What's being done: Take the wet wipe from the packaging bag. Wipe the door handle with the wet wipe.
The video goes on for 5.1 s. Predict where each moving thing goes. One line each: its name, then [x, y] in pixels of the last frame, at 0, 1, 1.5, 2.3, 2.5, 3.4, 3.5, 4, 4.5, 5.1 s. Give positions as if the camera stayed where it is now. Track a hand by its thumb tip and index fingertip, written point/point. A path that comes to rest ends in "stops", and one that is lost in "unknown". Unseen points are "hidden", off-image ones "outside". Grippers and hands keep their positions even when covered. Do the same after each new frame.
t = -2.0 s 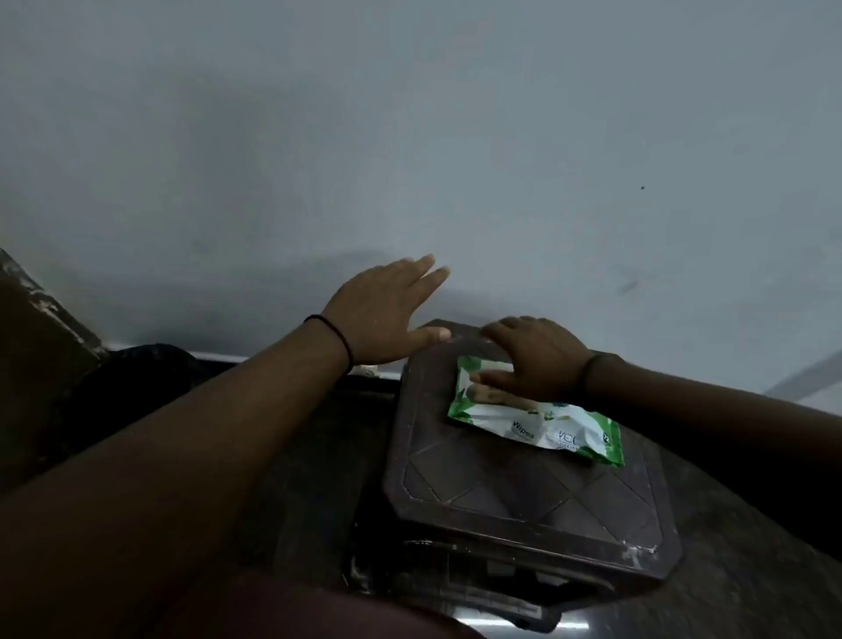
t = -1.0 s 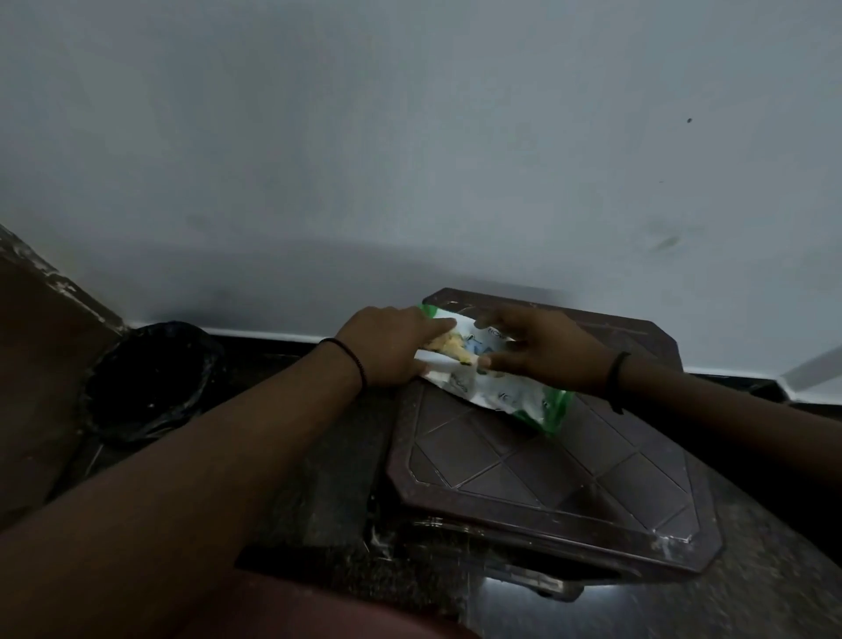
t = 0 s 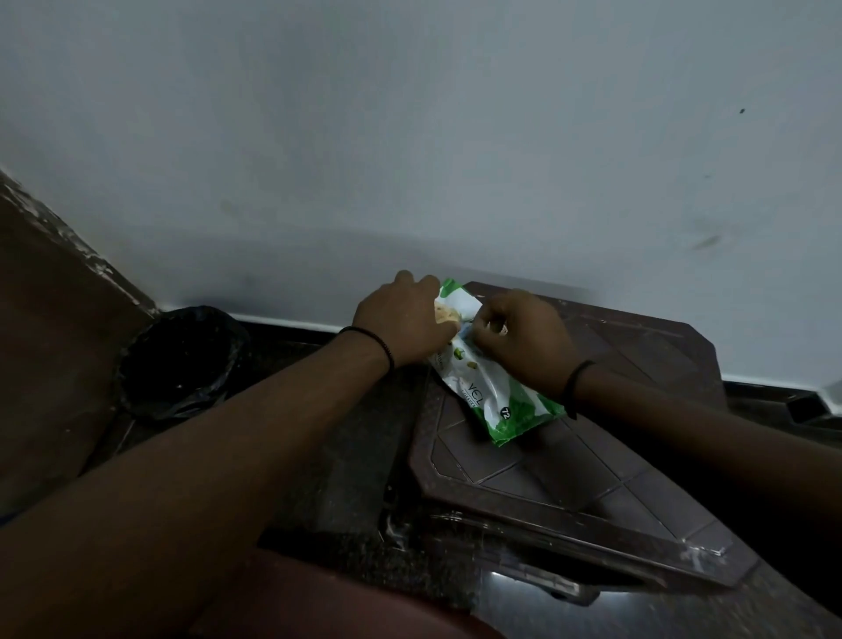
green and white wet wipe pack: [485, 368] [501, 378] [488, 395] [488, 395] [488, 395] hidden hidden hidden hidden hidden
light blue wet wipe: hidden [504, 331] [482, 305] [169, 244] outside hidden hidden hidden hidden hidden
left hand: [458, 322]/[434, 292] [476, 338]/[472, 290] [473, 327]/[456, 321] [135, 220]/[144, 233] outside unknown
right hand: [471, 327]/[480, 336] [505, 293]/[510, 300] [464, 274]/[469, 261] [155, 205]/[176, 235] outside unknown

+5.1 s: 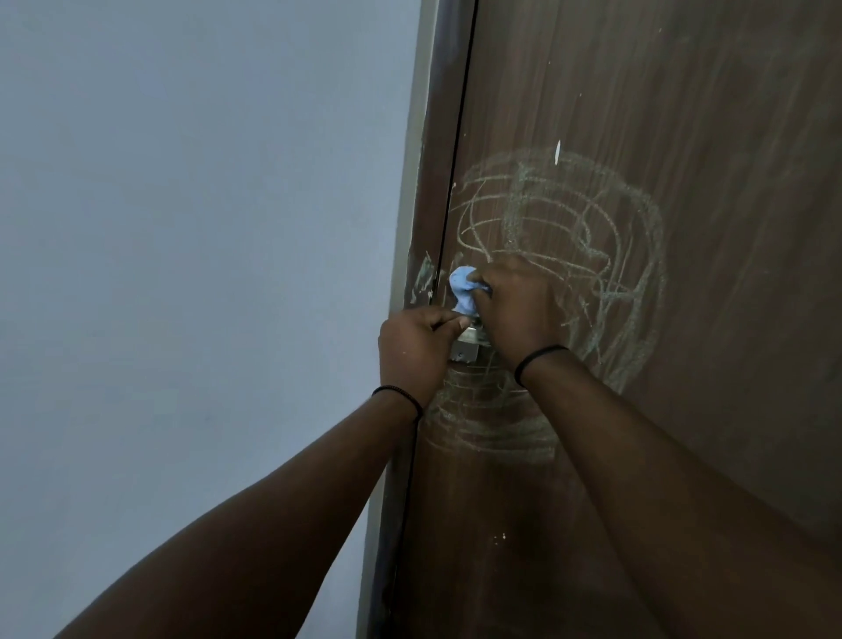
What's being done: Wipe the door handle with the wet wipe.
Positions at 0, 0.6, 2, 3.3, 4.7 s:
light blue wet wipe: [464, 289] [473, 291] [461, 277] [459, 314] [490, 328]
left hand: [464, 318]/[466, 314] [460, 325]/[461, 323] [464, 322]/[463, 326] [434, 331]/[451, 336] [457, 321]/[467, 317]
right hand: [487, 291]/[480, 293] [489, 296]/[484, 298] [476, 285]/[469, 300] [485, 317]/[461, 312] [503, 331]/[491, 329]

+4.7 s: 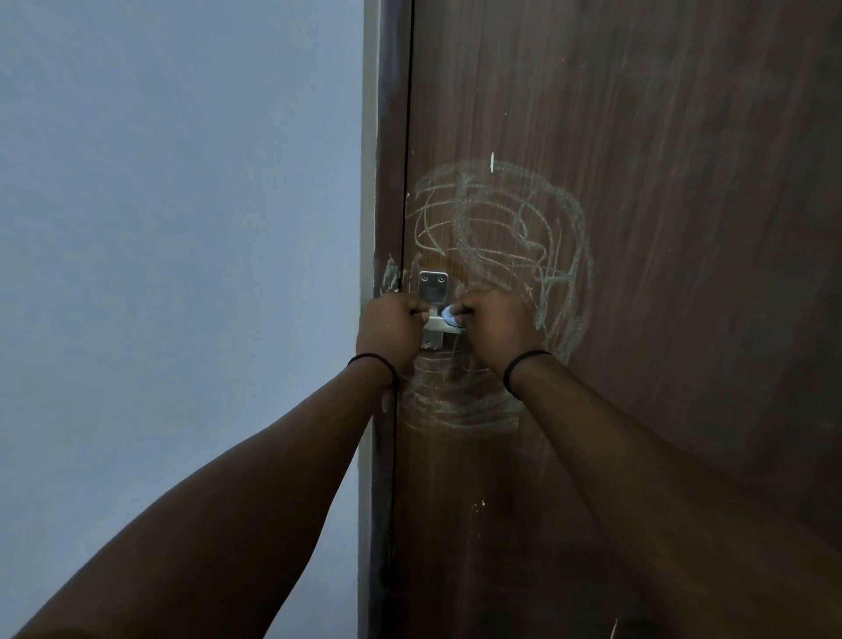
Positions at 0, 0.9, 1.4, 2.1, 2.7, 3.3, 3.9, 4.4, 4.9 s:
light blue wet wipe: [450, 316] [426, 314] [485, 324] [453, 326] [438, 328] [487, 324] [434, 325] [431, 321] [489, 330]
left hand: [420, 313]/[429, 309] [410, 316]/[424, 313] [443, 313]/[443, 309] [421, 317]/[435, 306] [417, 319]/[437, 308] [416, 320]/[432, 307] [398, 344]/[410, 332] [416, 326]/[419, 310] [423, 318]/[423, 310]
right hand: [461, 318]/[451, 317] [441, 304]/[428, 308] [493, 321]/[481, 318] [467, 324]/[456, 326] [447, 328]/[435, 329] [495, 331]/[484, 324] [435, 335]/[430, 327] [433, 331]/[422, 323] [489, 333]/[493, 329]

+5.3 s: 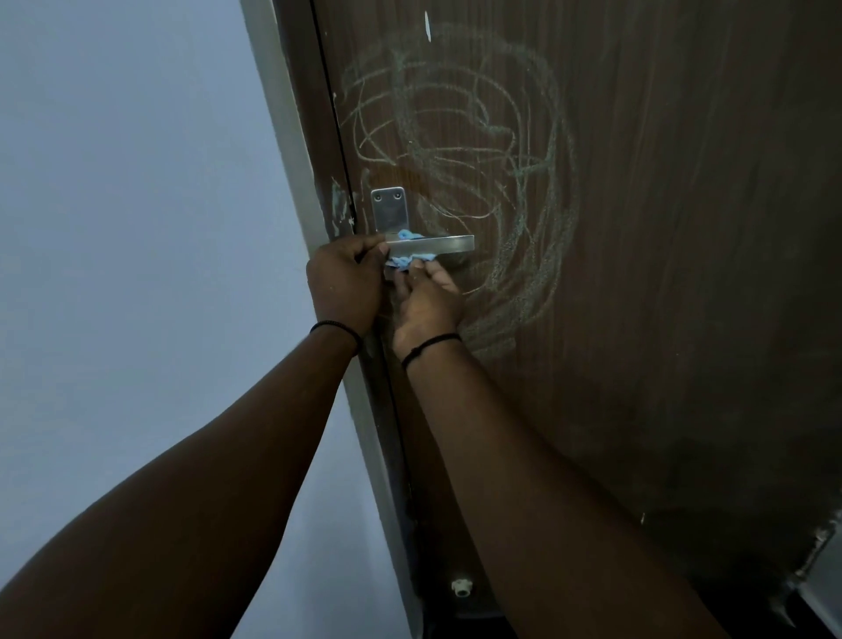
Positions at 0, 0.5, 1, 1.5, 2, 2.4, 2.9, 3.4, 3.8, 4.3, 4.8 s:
light blue wet wipe: [409, 256] [469, 238] [451, 234] [385, 222] [383, 213] [391, 192] [373, 199] [368, 203] [405, 227] [406, 228] [369, 203]
left hand: [382, 243]/[381, 235] [382, 243]/[381, 234] [379, 247]/[381, 232] [359, 262]/[368, 243] [358, 246]/[372, 234] [360, 232]/[369, 220] [392, 239]/[396, 240] [386, 243]/[390, 252] [392, 240]/[394, 242] [392, 240]/[394, 238] [386, 240]/[390, 255]
right hand: [411, 266]/[409, 255] [470, 251]/[467, 227] [470, 246]/[446, 240] [400, 220]/[382, 216] [392, 211]/[382, 214] [413, 195]/[408, 208] [391, 193]/[384, 204] [383, 198]/[366, 206] [416, 219]/[407, 224] [419, 224]/[411, 228] [386, 200]/[376, 206]

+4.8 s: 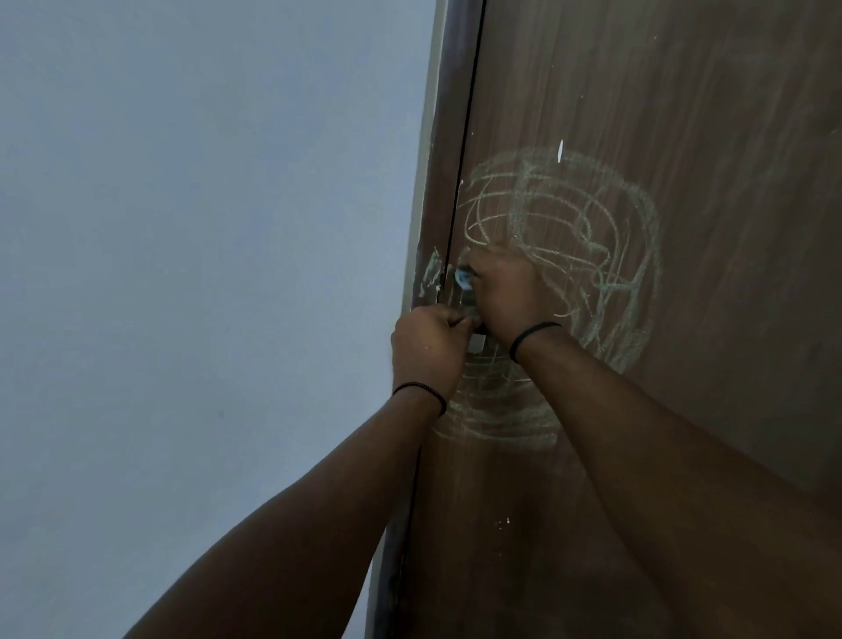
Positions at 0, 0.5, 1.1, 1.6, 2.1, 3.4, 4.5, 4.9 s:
light blue wet wipe: [464, 278] [459, 308] [461, 279] [479, 298] [477, 364] [469, 344] [474, 351] [472, 359]
left hand: [475, 317]/[476, 331] [464, 332]/[470, 342] [472, 325]/[467, 339] [448, 331]/[460, 334] [442, 350]/[451, 340] [454, 337]/[454, 330] [434, 329]/[444, 341] [465, 311]/[468, 310]
right hand: [482, 280]/[470, 283] [473, 310]/[460, 309] [471, 277]/[458, 279] [485, 300]/[482, 302] [491, 366]/[496, 355] [466, 354]/[471, 355] [480, 357]/[486, 352] [487, 354]/[486, 345]

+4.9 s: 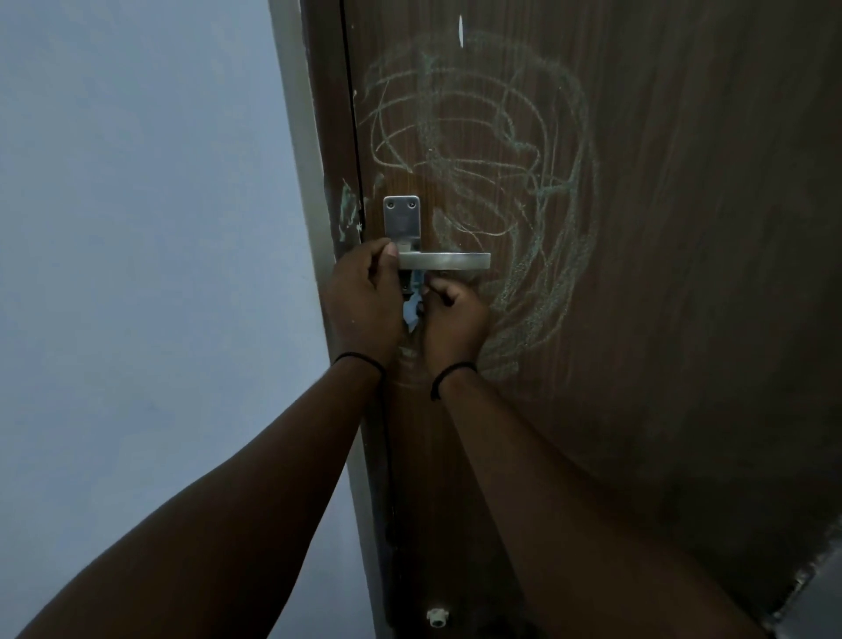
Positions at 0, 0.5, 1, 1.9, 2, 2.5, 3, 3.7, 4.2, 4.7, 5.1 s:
light blue wet wipe: [413, 300] [438, 271] [431, 266] [368, 256] [369, 266] [383, 250] [383, 258] [384, 267] [414, 285] [388, 268] [394, 242]
left hand: [385, 247]/[392, 245] [396, 248]/[398, 243] [399, 246]/[397, 239] [361, 287]/[363, 262] [361, 288]/[362, 260] [365, 284]/[370, 261] [387, 279]/[388, 265] [371, 306]/[369, 290] [396, 298]/[394, 284] [375, 269]/[367, 253] [377, 251]/[379, 235]
right hand: [428, 291]/[426, 282] [436, 268]/[435, 248] [427, 271]/[426, 250] [387, 251]/[374, 255] [391, 248]/[378, 256] [400, 231]/[386, 233] [386, 254]/[375, 256] [386, 230]/[387, 247] [425, 276]/[426, 266] [419, 248]/[404, 242] [439, 254]/[430, 246]

